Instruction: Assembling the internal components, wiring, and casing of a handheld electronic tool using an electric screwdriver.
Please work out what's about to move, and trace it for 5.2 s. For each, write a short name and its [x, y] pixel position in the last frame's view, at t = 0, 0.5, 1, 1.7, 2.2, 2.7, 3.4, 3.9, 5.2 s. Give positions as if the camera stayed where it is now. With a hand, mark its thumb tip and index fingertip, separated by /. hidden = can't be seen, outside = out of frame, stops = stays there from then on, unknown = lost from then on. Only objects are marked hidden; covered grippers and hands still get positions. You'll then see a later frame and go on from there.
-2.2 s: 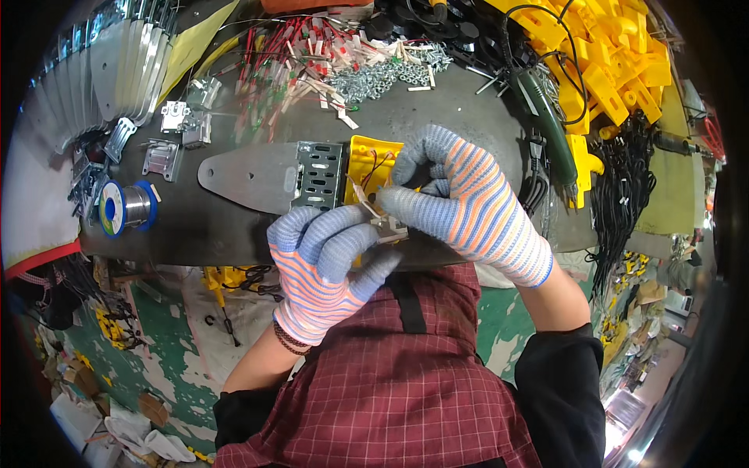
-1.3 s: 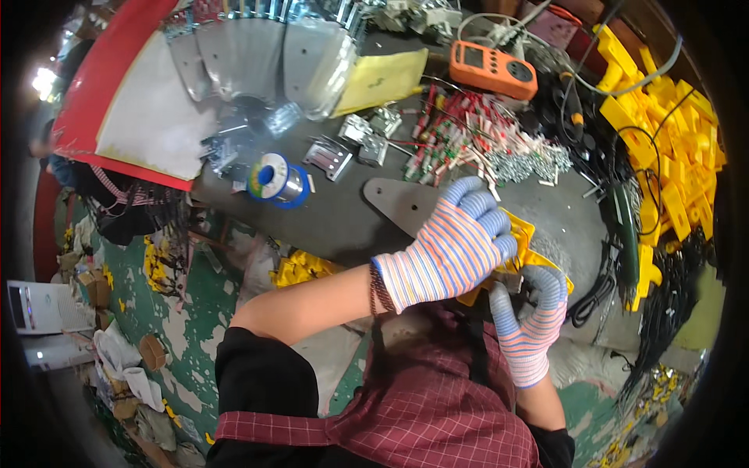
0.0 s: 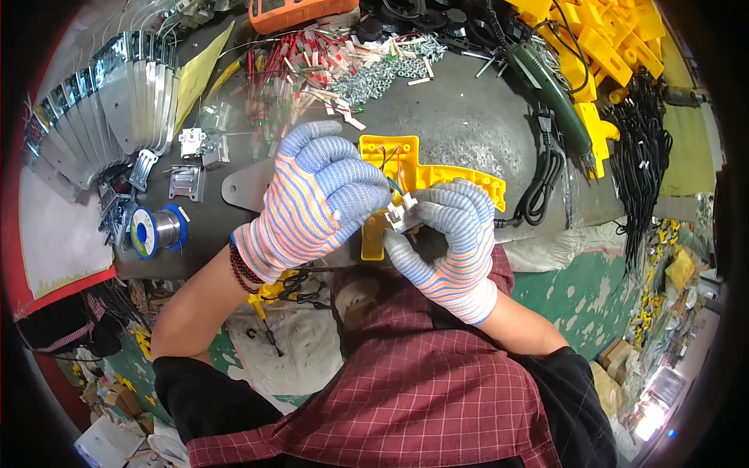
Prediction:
yellow tool casing with metal blade: [392, 173] [392, 173] [392, 173] [392, 173] [392, 173] [382, 177] [383, 189] [387, 193] [394, 189]
black power cord: [540, 187] [540, 187] [540, 187] [540, 187] [540, 187] [546, 175] [560, 167] stops
left hand: [363, 207]/[371, 204] [351, 217]/[370, 211] [357, 222]/[383, 214] [358, 227]/[378, 220] [356, 217]/[379, 210] [326, 218]/[362, 180] [342, 250]/[361, 223] [342, 244]/[367, 223] [354, 241]/[364, 204]
right hand: [395, 237]/[414, 213] [393, 235]/[407, 204] [393, 234]/[408, 207] [392, 234]/[407, 207] [396, 237]/[408, 208] [485, 236]/[493, 215] [520, 190]/[532, 190] [511, 216]/[511, 204] [416, 231]/[409, 206]

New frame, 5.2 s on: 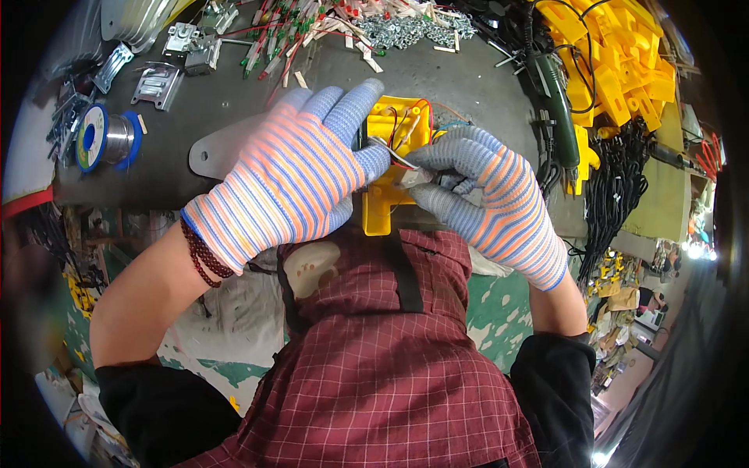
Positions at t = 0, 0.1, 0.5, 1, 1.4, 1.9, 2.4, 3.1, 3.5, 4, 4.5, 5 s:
yellow tool casing with metal blade: [392, 146] [390, 147] [393, 143] [393, 144] [396, 143] [390, 140] [383, 158] [379, 154] [379, 153] [379, 153] [398, 156] [412, 161]
white wired switch module: [414, 175] [413, 175] [404, 166] [407, 160] [409, 169] [399, 162] [398, 154] [395, 145] [397, 141] [398, 139] [401, 133] [407, 139]
left hand: [335, 193]/[358, 153] [336, 193]/[358, 152] [341, 191]/[364, 154] [342, 186]/[370, 144] [336, 185]/[367, 141] [334, 188]/[368, 140] [333, 181]/[369, 124] [326, 180]/[360, 112] [329, 180]/[362, 112] [329, 191]/[363, 112] [358, 173]/[386, 152] [356, 171]/[388, 152]
right hand: [420, 192]/[418, 162] [420, 190]/[416, 160] [413, 187]/[411, 160] [423, 158]/[430, 122] [431, 183]/[441, 159] [406, 185]/[412, 161] [416, 169]/[415, 146] [427, 168]/[417, 151] [433, 175]/[412, 157] [426, 193]/[402, 159] [423, 192]/[420, 174] [436, 214]/[429, 196]

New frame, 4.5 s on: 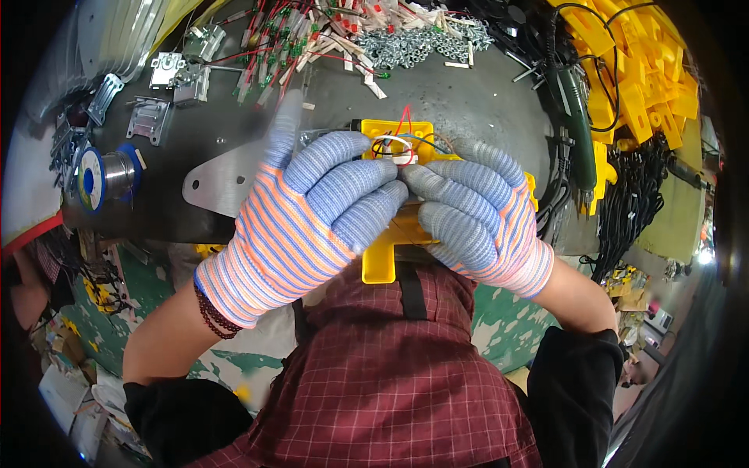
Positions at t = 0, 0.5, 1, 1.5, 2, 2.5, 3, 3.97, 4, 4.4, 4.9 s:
yellow tool casing with metal blade: [400, 197] [416, 201] [406, 176] [414, 195] [413, 187] [404, 196] [402, 191] [407, 206] [418, 212] [414, 223] [327, 219]
black power cord: [555, 187] [555, 187] [555, 187] [555, 187] [555, 187] [555, 187] [565, 197] [536, 189] stops
left hand: [359, 213]/[388, 193] [357, 209]/[390, 192] [361, 217]/[387, 194] [363, 211]/[396, 192] [366, 215]/[386, 191] [359, 216]/[393, 203] [363, 207]/[405, 193] [397, 250]/[395, 193] [401, 251]/[400, 192] [400, 263]/[391, 205] [306, 260]/[304, 207]
right hand: [426, 231]/[422, 218] [437, 257]/[430, 243] [395, 257]/[389, 242] [411, 290]/[413, 254] [405, 282]/[398, 243] [484, 250]/[491, 225] [485, 225]/[502, 206] [510, 190]/[490, 139] [497, 204]/[473, 142] [463, 229]/[451, 147] [415, 71]/[413, 59]

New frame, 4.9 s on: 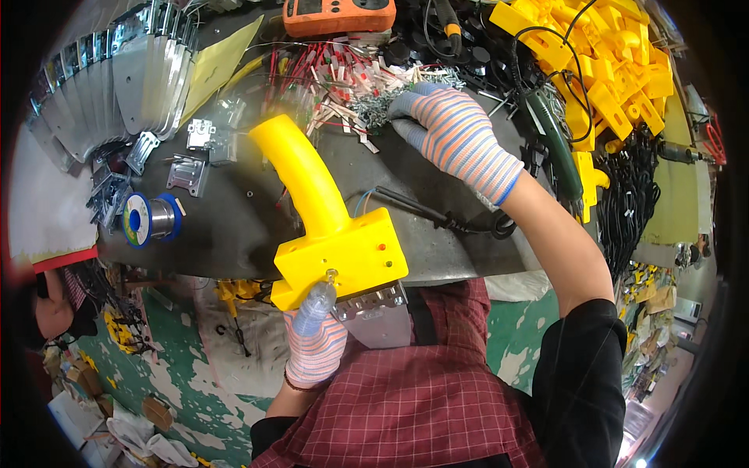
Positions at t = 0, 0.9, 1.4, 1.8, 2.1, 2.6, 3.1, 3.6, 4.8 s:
yellow tool casing with metal blade: [339, 255] [354, 239] [378, 236] [372, 233] [374, 233] [412, 234] [410, 239] [404, 238] [454, 224]
green electric screwdriver: [554, 146] [554, 146] [554, 146] [554, 146] [554, 146] [601, 132] [596, 316] [574, 340] [628, 306]
left hand: [324, 287]/[321, 247] [324, 265]/[318, 225] [345, 259]/[334, 218] [339, 255]/[328, 215] [341, 258]/[330, 216] [396, 253]/[390, 225] [405, 256]/[392, 222] [408, 253]/[392, 224] [382, 122]/[381, 105]
right hand: [400, 126]/[398, 115] [496, 196]/[495, 178] [577, 231]/[579, 229] [576, 231]/[578, 226] [593, 217]/[597, 208] [581, 157]/[592, 127] [629, 325]/[671, 185] [560, 367]/[615, 291] [639, 328]/[640, 244]

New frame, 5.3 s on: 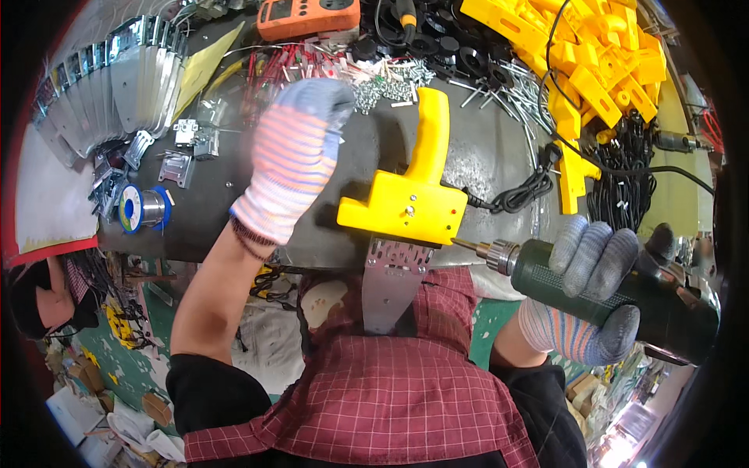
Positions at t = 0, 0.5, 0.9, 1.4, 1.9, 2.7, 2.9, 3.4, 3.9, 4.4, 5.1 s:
yellow tool casing with metal blade: [412, 207] [412, 207] [412, 207] [412, 207] [432, 205] [436, 193] [422, 202] [391, 211] [370, 225] [367, 238] [355, 207]
white wired switch module: hidden hidden hidden hidden hidden hidden [384, 189] [385, 215] hidden hidden [351, 212]
black power cord: [522, 193] [522, 193] [522, 193] [522, 193] [522, 193] [522, 193] [522, 193] [522, 193] [522, 193] [522, 193] [474, 173]
green electric screwdriver: [603, 295] [569, 293] [570, 300] [573, 291] [556, 335] [638, 227] [597, 208] [594, 163] [590, 182] stops
left hand: [331, 113]/[330, 102] [378, 249]/[386, 229] [388, 252]/[400, 230] [371, 242]/[370, 210] [401, 221]/[375, 204] [375, 202]/[339, 168] [372, 252]/[375, 226] [372, 284]/[348, 239] [367, 266]/[356, 204] [364, 255]/[354, 193] [314, 257]/[318, 179]
right hand: [624, 346]/[666, 212] [517, 422]/[487, 252] [575, 386]/[599, 227] [576, 366]/[628, 209] [526, 360]/[588, 275] [673, 228]/[658, 192] [601, 198]/[606, 182] [590, 181]/[606, 164] [393, 244]/[375, 213] [391, 236]/[369, 200] [475, 192]/[477, 170]

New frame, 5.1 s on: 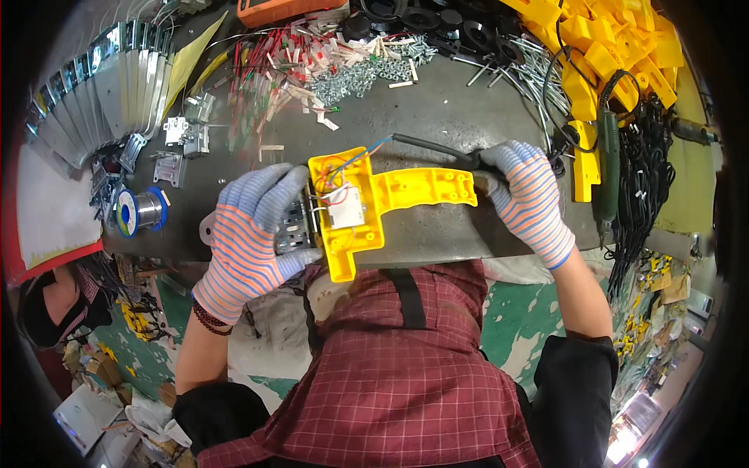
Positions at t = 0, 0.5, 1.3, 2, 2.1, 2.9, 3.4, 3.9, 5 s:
yellow tool casing with metal blade: [345, 205] [365, 224] [343, 186] [337, 196] [338, 196] [344, 208] [349, 206] [343, 209] [339, 198]
black power cord: [480, 160] [470, 186] [464, 186] [466, 183] [465, 182] [539, 155] stops
left hand: [309, 255]/[305, 175] [372, 211]/[384, 165] [387, 244]/[416, 196] [407, 236]/[421, 195] [413, 235]/[425, 195] [434, 239]/[424, 203] [437, 235]/[425, 202] [449, 226]/[450, 193] [428, 222]/[437, 187]
right hand: [482, 180]/[484, 155] [486, 195]/[481, 177] [484, 197]/[480, 182] [484, 198]/[472, 182] [486, 198]/[474, 181] [396, 162]/[391, 150] [387, 194]/[391, 161] [366, 174]/[353, 149] [577, 185]/[591, 163]

